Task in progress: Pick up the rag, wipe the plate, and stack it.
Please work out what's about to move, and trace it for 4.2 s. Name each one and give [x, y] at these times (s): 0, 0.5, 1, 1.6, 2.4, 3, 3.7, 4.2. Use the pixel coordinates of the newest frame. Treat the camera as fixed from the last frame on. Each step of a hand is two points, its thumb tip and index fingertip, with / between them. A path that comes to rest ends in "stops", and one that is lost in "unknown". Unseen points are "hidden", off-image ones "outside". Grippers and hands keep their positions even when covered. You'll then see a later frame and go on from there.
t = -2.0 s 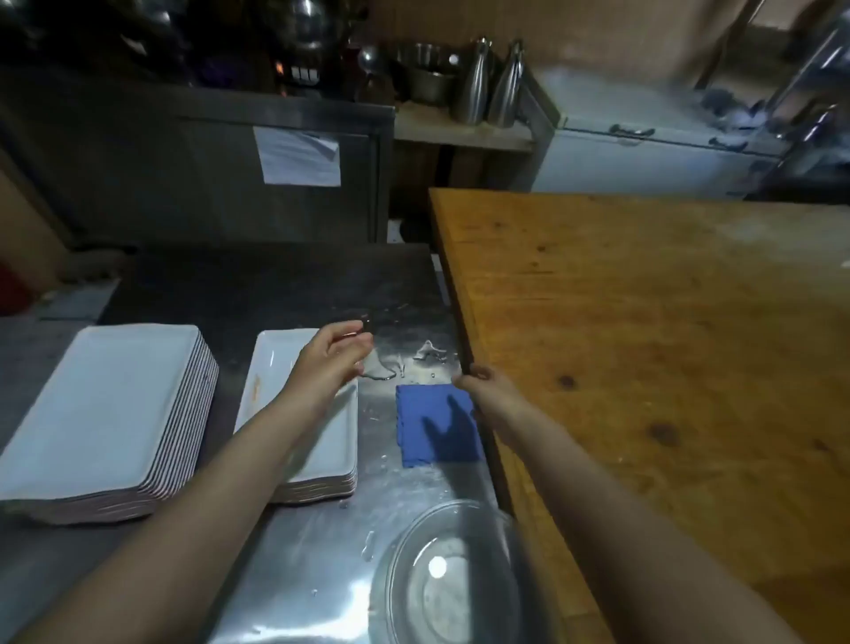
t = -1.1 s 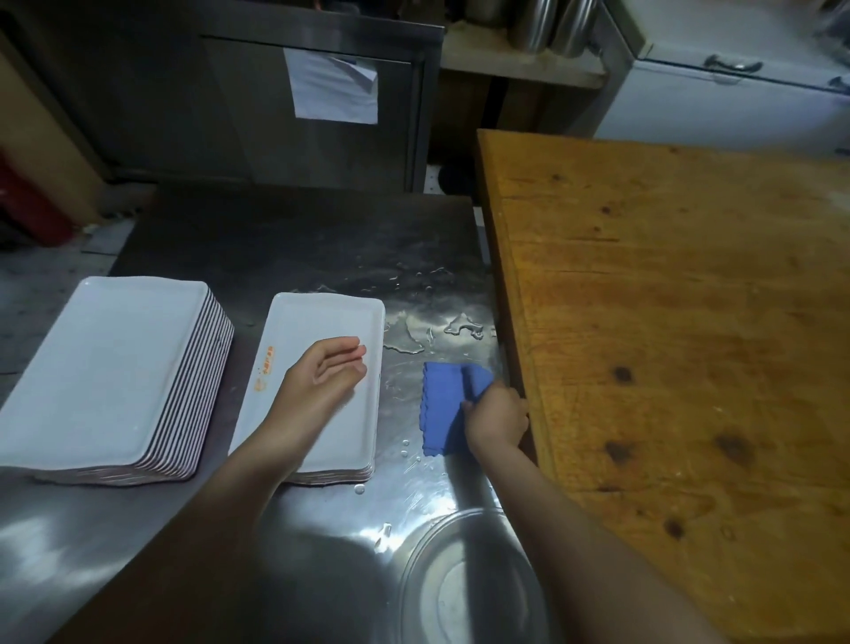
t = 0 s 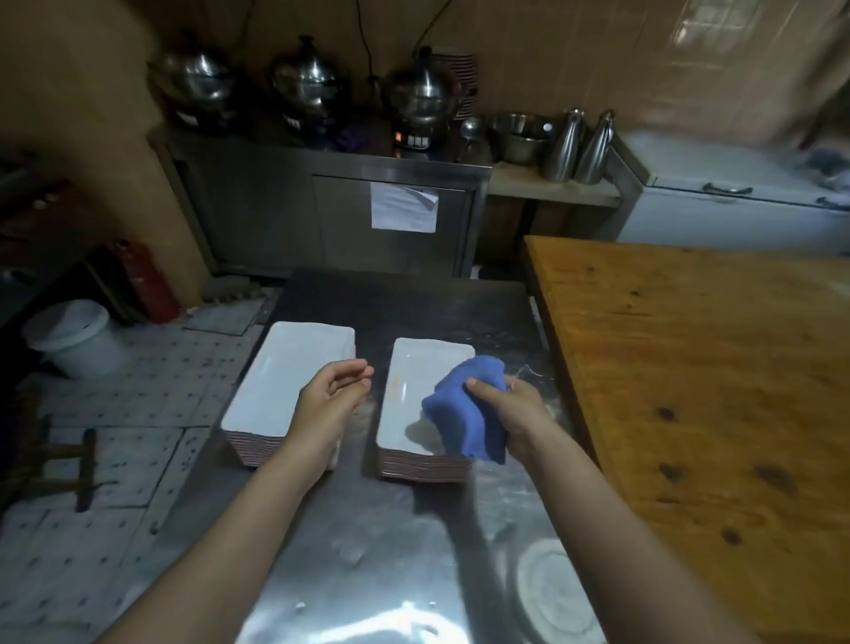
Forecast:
blue cleaning rag: [466, 409] [321, 400] [309, 379] [309, 361] [169, 425] [210, 412] [222, 430] [223, 391]
white rectangular plate: [290, 376] [290, 376] [308, 384] [279, 369] [203, 424] [240, 459] [236, 452] [204, 424]
left hand: [366, 380]/[366, 363] [249, 360]/[257, 352] [277, 378]/[265, 369] [234, 349]/[241, 349] [126, 389]/[145, 388] [156, 406]/[193, 395] [155, 399]/[193, 387] [132, 382]/[153, 378]
right hand: [466, 380]/[472, 384] [346, 368]/[344, 378] [332, 354]/[331, 364] [336, 337]/[334, 345] [209, 387]/[230, 343] [159, 438]/[177, 384] [168, 454]/[191, 398] [231, 401]/[262, 356]

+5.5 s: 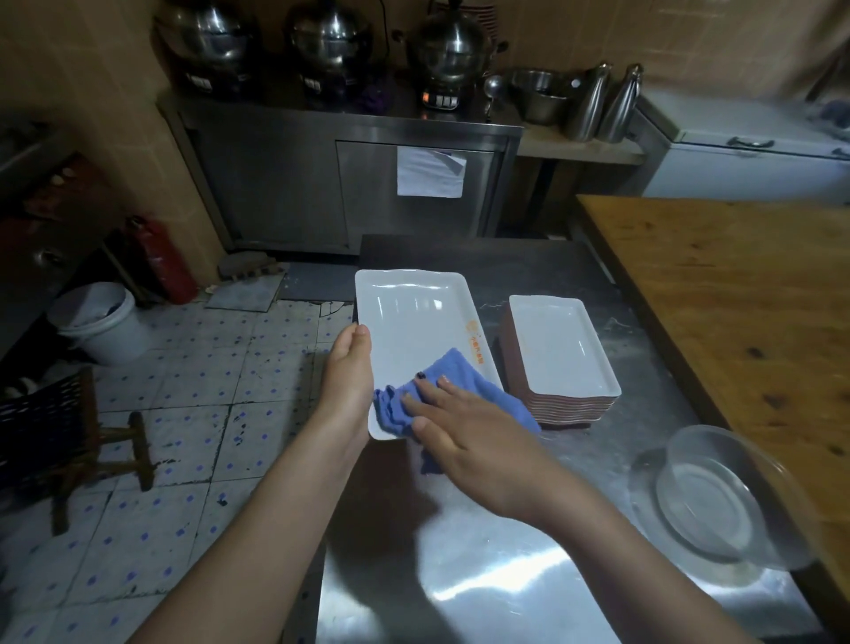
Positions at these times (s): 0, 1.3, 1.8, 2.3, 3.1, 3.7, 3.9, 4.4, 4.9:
blue cleaning rag: [452, 396] [436, 354] [442, 388] [436, 460] [486, 477] [491, 426] [494, 390] [490, 355] [502, 316]
white rectangular plate: [425, 353] [436, 388] [433, 409] [404, 478] [412, 547] [408, 553] stops
white rectangular plate: [442, 292] [442, 292] [442, 292] [442, 292] [442, 292] [442, 292] [435, 331] [428, 325] [418, 310]
left hand: [361, 326]/[374, 319] [377, 352]/[386, 344] [370, 375]/[379, 364] [341, 447]/[349, 435] [367, 528]/[377, 555] [365, 391]/[360, 397] [408, 330]/[388, 339] [381, 326]/[378, 331] [369, 312]/[365, 316]
right hand: [416, 415]/[399, 386] [426, 368]/[430, 332] [444, 382]/[487, 353] [456, 432]/[480, 439] [487, 451]/[487, 449] [498, 397]/[500, 396] [501, 363]/[505, 363] [496, 330]/[501, 332] [513, 290]/[513, 289]

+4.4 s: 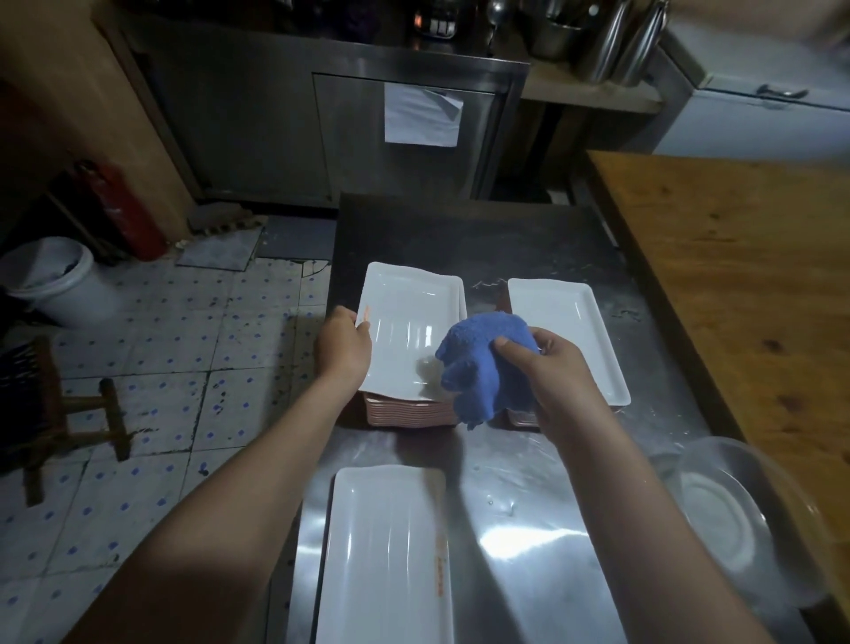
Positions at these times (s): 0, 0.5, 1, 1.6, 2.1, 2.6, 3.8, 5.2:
blue cleaning rag: [485, 367] [502, 326] [430, 385] [475, 416] [463, 355] [452, 354] [480, 400] [437, 401]
white rectangular plate: [410, 332] [397, 320] [432, 397] [444, 438] [456, 445] [456, 441] [462, 423] [431, 426]
left hand: [357, 317]/[353, 322] [341, 305]/[336, 309] [365, 373]/[382, 360] [380, 389]/[406, 389] [395, 404]/[414, 384] [388, 389]/[403, 374] [389, 371]/[403, 349] [355, 384]/[382, 381]
right hand: [493, 336]/[499, 338] [517, 294]/[518, 293] [450, 346]/[454, 338] [417, 432]/[431, 389] [421, 361]/[428, 303] [405, 363]/[406, 305] [459, 413]/[491, 357] [388, 427]/[399, 357]

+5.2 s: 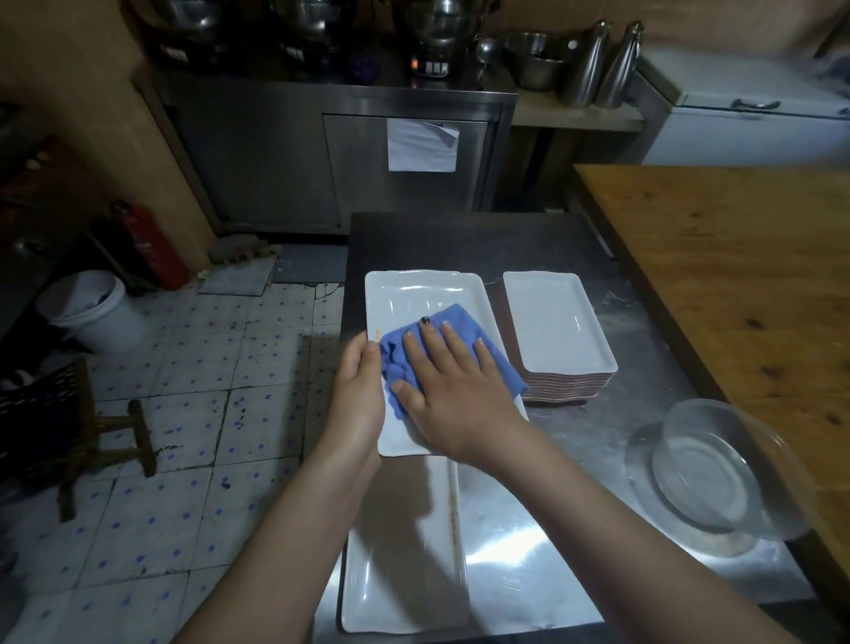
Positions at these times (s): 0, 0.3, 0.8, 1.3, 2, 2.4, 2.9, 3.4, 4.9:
blue cleaning rag: [441, 356] [443, 323] [449, 354] [442, 409] [462, 427] [464, 427] [498, 431] [544, 504] [485, 370]
white rectangular plate: [436, 363] [439, 372] [436, 387] [415, 451] [395, 527] [405, 529] stops
left hand: [373, 340]/[395, 333] [375, 345]/[389, 328] [367, 356]/[383, 340] [351, 417]/[363, 402] [351, 506]/[361, 514] [351, 517]/[362, 525] [357, 503]/[346, 484] [410, 481]/[413, 460] [391, 316]/[371, 313]
right hand: [401, 376]/[408, 322] [421, 335]/[435, 293] [456, 349]/[481, 339] [454, 376]/[479, 380] [464, 382]/[467, 393] [466, 386]/[469, 396] [502, 404]/[510, 410] [576, 493]/[587, 494] [486, 354]/[488, 358]

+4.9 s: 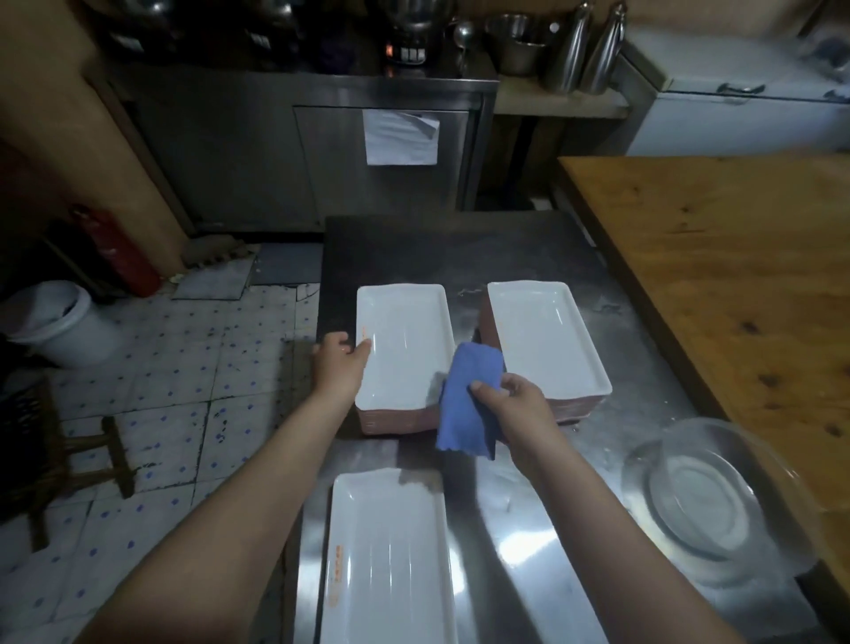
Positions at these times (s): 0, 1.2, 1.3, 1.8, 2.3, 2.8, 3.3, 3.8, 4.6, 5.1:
blue cleaning rag: [469, 398] [410, 341] [391, 371] [390, 421] [368, 350] [361, 358] [401, 369] [392, 444] [362, 380] [401, 389]
white rectangular plate: [404, 345] [402, 359] [401, 376] [396, 425] [432, 432] [431, 433] [420, 415] [398, 388] [424, 424] [420, 416]
left hand: [366, 338]/[345, 334] [342, 325]/[342, 327] [332, 333]/[340, 337] [323, 370]/[338, 364] [357, 384]/[377, 379] [346, 374]/[378, 370] [342, 364]/[370, 357] [315, 342]/[337, 330] [345, 363]/[369, 371] [345, 351]/[373, 353]
right hand: [469, 382]/[473, 385] [404, 325]/[405, 322] [380, 351]/[388, 341] [387, 396]/[376, 350] [373, 354]/[378, 298] [367, 375]/[366, 315] [387, 387]/[422, 324] [403, 475]/[402, 399] [367, 390]/[362, 346] [383, 421]/[411, 355]

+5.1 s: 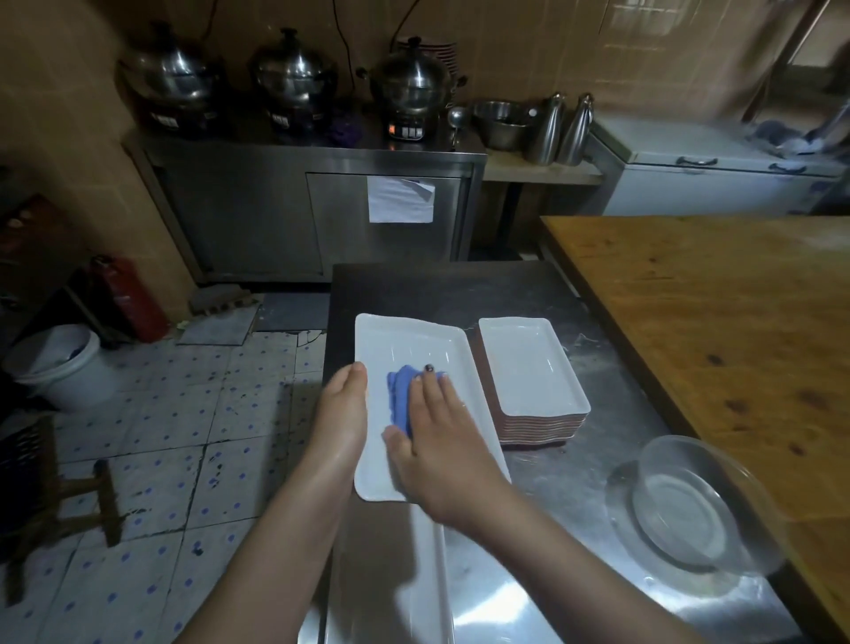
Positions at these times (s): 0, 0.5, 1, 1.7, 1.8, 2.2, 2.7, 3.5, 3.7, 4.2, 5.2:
blue cleaning rag: [405, 396] [407, 389] [386, 378] [462, 364] [478, 375] [461, 419] [446, 419] [452, 360] [452, 353] [410, 358] [482, 409]
white rectangular plate: [422, 408] [419, 410] [417, 408] [402, 455] [390, 482] [382, 577] [392, 588] [386, 578] stops
white rectangular plate: [396, 348] [396, 348] [396, 348] [396, 348] [396, 348] [396, 348] [396, 348] [398, 338] [391, 324] [416, 363] outside
left hand: [360, 361]/[383, 364] [355, 369]/[384, 376] [351, 365]/[378, 367] [338, 405]/[366, 404] [333, 435]/[357, 437] [339, 534]/[348, 561] [339, 545]/[332, 517] [361, 366]/[357, 364] [350, 347]/[350, 349] [382, 368]/[379, 365] [437, 444]/[471, 448]
right hand: [391, 421]/[413, 368] [405, 385]/[411, 342] [381, 404]/[389, 356] [474, 378]/[480, 355] [481, 382]/[492, 360] [457, 421]/[471, 393] [439, 421]/[454, 392] [446, 367]/[459, 345] [446, 355]/[459, 333] [405, 348]/[417, 323] [489, 425]/[485, 369]

